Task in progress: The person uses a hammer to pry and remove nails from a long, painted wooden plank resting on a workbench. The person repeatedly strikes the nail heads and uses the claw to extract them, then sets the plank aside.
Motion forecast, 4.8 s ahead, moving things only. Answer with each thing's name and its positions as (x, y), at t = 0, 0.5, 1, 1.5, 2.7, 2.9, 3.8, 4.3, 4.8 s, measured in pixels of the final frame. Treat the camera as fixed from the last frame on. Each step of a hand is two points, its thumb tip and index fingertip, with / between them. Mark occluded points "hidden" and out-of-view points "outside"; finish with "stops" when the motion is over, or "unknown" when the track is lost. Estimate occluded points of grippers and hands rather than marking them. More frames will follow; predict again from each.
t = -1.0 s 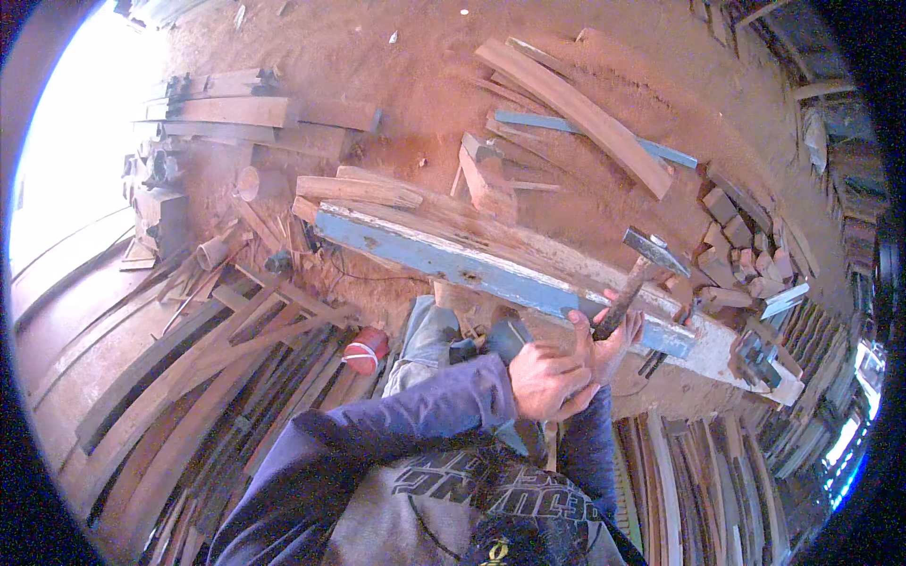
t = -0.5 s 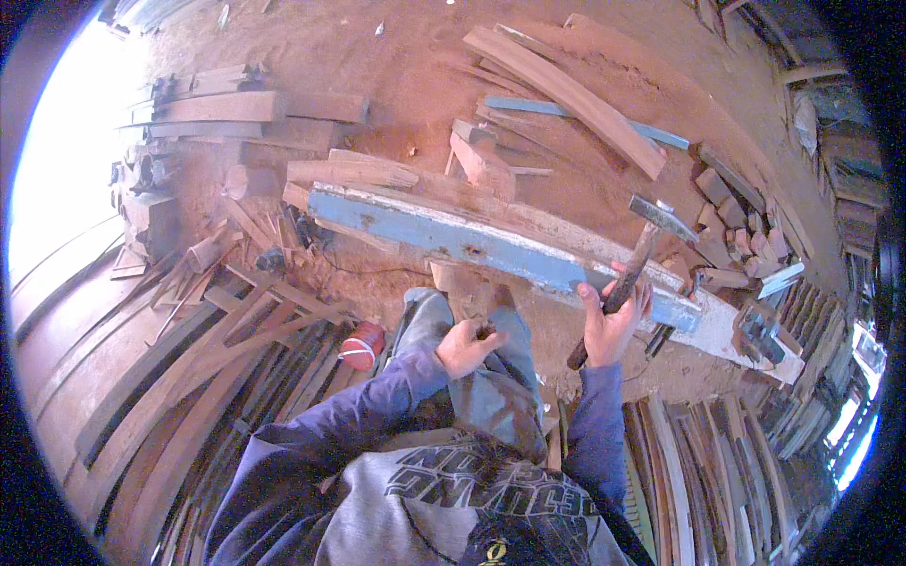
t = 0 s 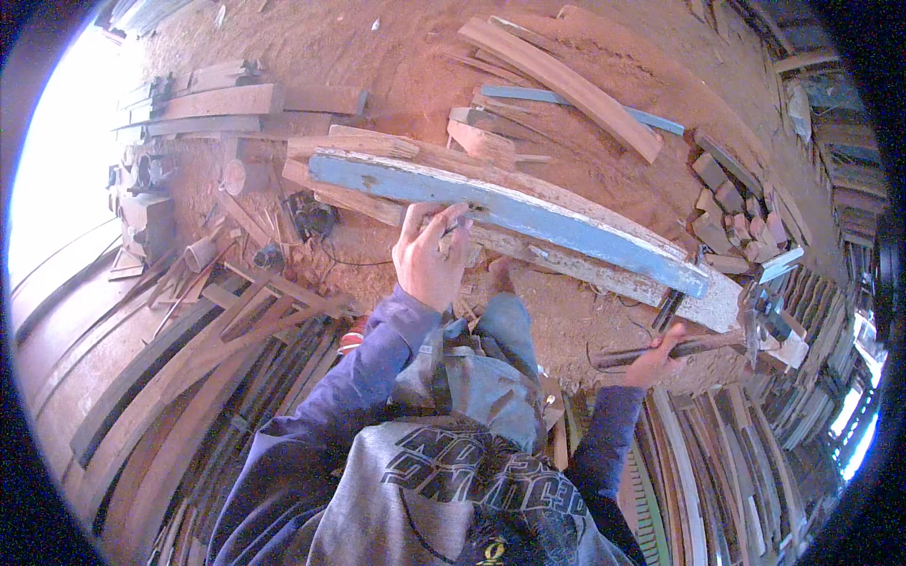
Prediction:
claw hammer with dark handle: (687, 347) (699, 318) (705, 314) (695, 330) stops
black pincers with orange bands: (670, 304) (670, 304) (670, 304) (669, 305) (460, 319) (438, 315) (433, 294) (429, 283) (433, 244)
rusty nails: (453, 229) (440, 235) (437, 223) (431, 210) hidden hidden hidden hidden hidden
left hand: (464, 228)/(463, 211) (455, 225)/(451, 210) (453, 215)/(441, 207) (453, 211)/(440, 203) (388, 199)/(400, 151) (391, 197)/(406, 154) (377, 205)/(395, 181) (376, 205)/(392, 182) (374, 206)/(388, 184)
right hand: (676, 324)/(675, 325) (694, 318)/(695, 318) (699, 323)/(710, 322) (661, 304)/(684, 295) (467, 401)/(480, 348) (446, 406)/(458, 342) (449, 394)/(451, 327) (449, 386)/(449, 318) (508, 347)/(475, 284)

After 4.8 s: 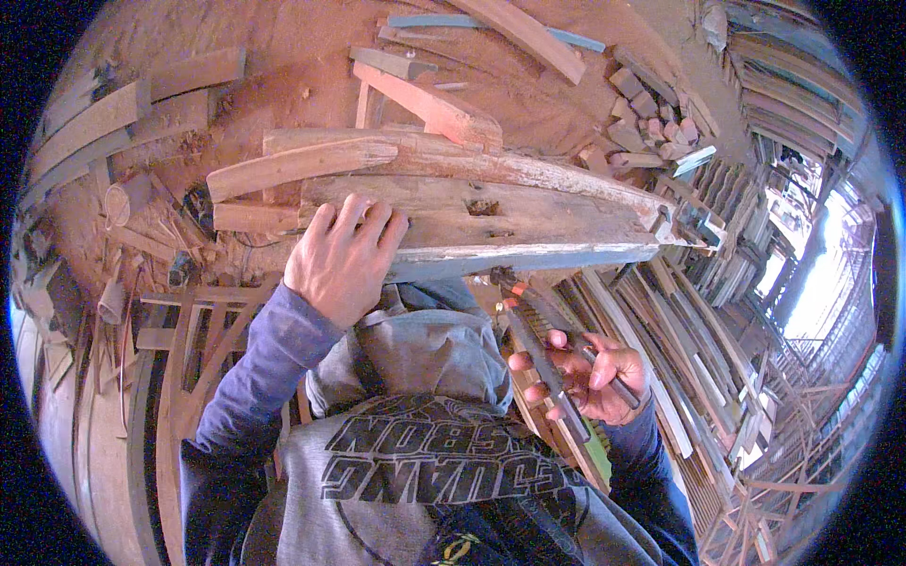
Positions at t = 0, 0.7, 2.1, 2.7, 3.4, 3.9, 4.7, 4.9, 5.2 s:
black pincers with orange bands: (548, 341) (576, 332) (563, 326) (536, 371) (480, 387) (553, 339) (641, 170) (646, 166) (648, 182)
left hand: (378, 250)/(388, 219) (362, 280)/(387, 216) (360, 275)/(380, 215) (385, 239)/(391, 165) (481, 356)/(478, 340) (558, 327)/(548, 319) (628, 162)/(640, 150) (636, 161)/(650, 143) (643, 180)/(658, 162)
right hand: (601, 385)/(558, 339) (625, 327)/(591, 313) (561, 298)/(526, 306) (543, 370)/(528, 353) (460, 394)/(474, 372) (462, 377)/(464, 366) (439, 336)/(435, 336) (441, 329)/(437, 330) (441, 320)/(436, 321)

